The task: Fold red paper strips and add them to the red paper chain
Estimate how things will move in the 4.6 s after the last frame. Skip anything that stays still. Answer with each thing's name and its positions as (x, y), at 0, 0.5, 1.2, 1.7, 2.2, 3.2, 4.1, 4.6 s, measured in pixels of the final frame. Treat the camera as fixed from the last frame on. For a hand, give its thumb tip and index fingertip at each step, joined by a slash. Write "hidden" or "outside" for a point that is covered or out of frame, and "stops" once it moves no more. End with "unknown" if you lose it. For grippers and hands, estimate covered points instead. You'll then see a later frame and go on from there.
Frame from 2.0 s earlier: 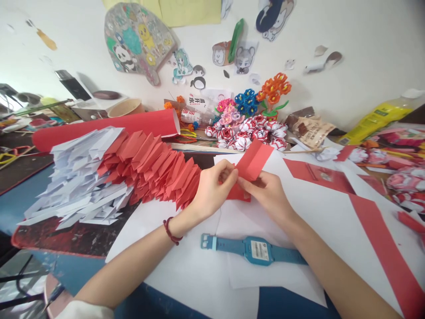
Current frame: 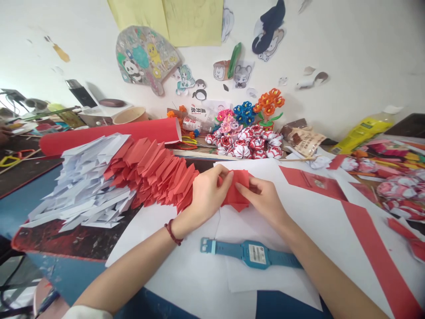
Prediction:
red paper strip folded with pointed ends: (238, 189) (238, 190) (241, 191) (244, 191) (243, 192) (243, 196) (235, 165) (235, 172)
left hand: (230, 174)/(228, 180) (234, 173)/(232, 179) (243, 176)/(236, 182) (240, 174)/(238, 180) (237, 174)/(235, 180) (236, 177)/(226, 190) (226, 165)/(223, 168) (239, 182)/(236, 185)
right hand: (235, 184)/(234, 187) (235, 185)/(236, 190) (238, 184)/(239, 192) (240, 183)/(238, 189) (239, 184)/(238, 189) (238, 187)/(240, 195) (241, 178)/(243, 167) (242, 178)/(242, 180)

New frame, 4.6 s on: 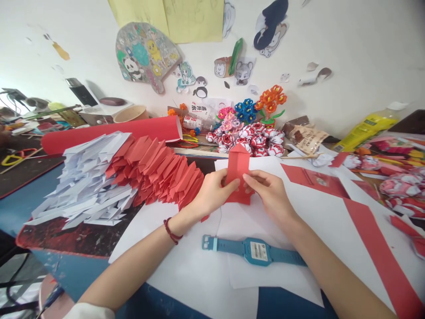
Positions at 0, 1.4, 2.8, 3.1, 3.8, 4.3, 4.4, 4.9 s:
red paper strip folded with pointed ends: (237, 169) (242, 166) (250, 168) (250, 168) (251, 168) (252, 170) (249, 169) (247, 183)
right hand: (244, 176)/(243, 177) (245, 176)/(247, 181) (243, 179)/(240, 177) (244, 179)/(241, 178) (245, 179)/(243, 177) (243, 180)/(243, 186) (247, 175)/(245, 180) (259, 182)/(260, 185)

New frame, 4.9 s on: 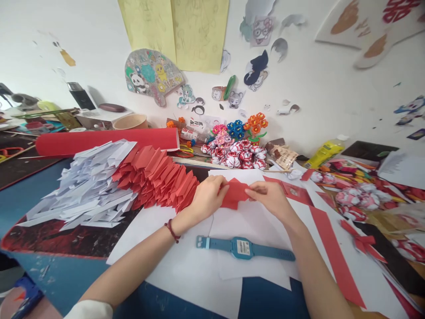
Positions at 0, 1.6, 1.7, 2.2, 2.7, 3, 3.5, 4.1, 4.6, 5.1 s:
red paper strip folded with pointed ends: (237, 191) (241, 204) (240, 204) (242, 206) (242, 206) (243, 206) (241, 205) (243, 204) (239, 202) (240, 202)
left hand: (227, 187)/(226, 190) (233, 199)/(233, 203) (234, 201)/(229, 205) (232, 203)/(230, 206) (231, 205)/(230, 207) (235, 207)/(235, 207) (228, 203)/(234, 204) (230, 204)/(227, 206) (232, 201)/(230, 203) (231, 200)/(231, 205)
right hand: (246, 190)/(248, 192) (252, 201)/(246, 205) (252, 202)/(247, 206) (255, 204)/(246, 209) (257, 208)/(244, 209) (256, 209)/(239, 205) (258, 208)/(243, 203) (248, 209)/(249, 205) (248, 206)/(249, 209) (248, 205)/(249, 208)

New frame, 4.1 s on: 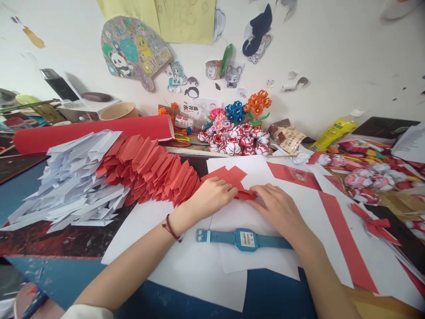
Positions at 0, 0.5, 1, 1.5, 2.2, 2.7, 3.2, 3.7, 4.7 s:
left hand: (230, 194)/(227, 197) (232, 191)/(230, 194) (231, 190)/(231, 195) (230, 189)/(227, 191) (227, 195)/(221, 200) (240, 184)/(232, 186) (242, 191)/(236, 190) (239, 191)/(239, 195) (234, 194)/(232, 195)

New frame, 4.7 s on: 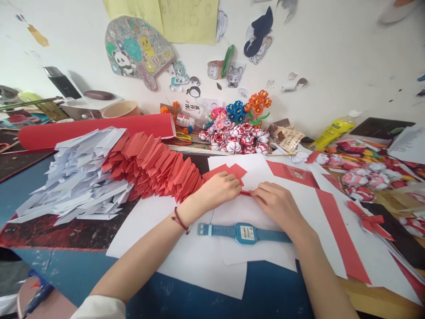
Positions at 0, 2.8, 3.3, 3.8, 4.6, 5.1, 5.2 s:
red paper strip folded with pointed ends: (244, 193) (232, 192) (231, 192) (231, 191) (232, 191) (234, 215) (232, 213)
right hand: (256, 192)/(254, 197) (252, 190)/(247, 192) (251, 191)/(247, 192) (251, 191)/(247, 192) (251, 191)/(247, 191) (245, 207)/(243, 213) (246, 207)/(240, 208)

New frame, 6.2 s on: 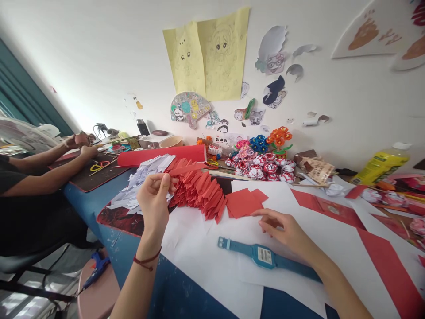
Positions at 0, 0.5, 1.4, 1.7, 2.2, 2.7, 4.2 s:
red paper strip folded with pointed ends: (185, 171) (256, 226) (255, 235) (260, 243) (174, 171) (174, 163) hidden
left hand: (171, 176)/(170, 179) (241, 221)/(238, 227) (238, 241)/(240, 239) (243, 252)/(247, 246) (171, 183)/(170, 182) (172, 171)/(172, 170) (250, 208)/(246, 201)
right hand: (260, 220)/(252, 216) (264, 220)/(266, 231) (263, 227)/(264, 238) (263, 232)/(263, 247) (266, 224)/(255, 236) (261, 226)/(254, 239) (276, 201)/(269, 204)

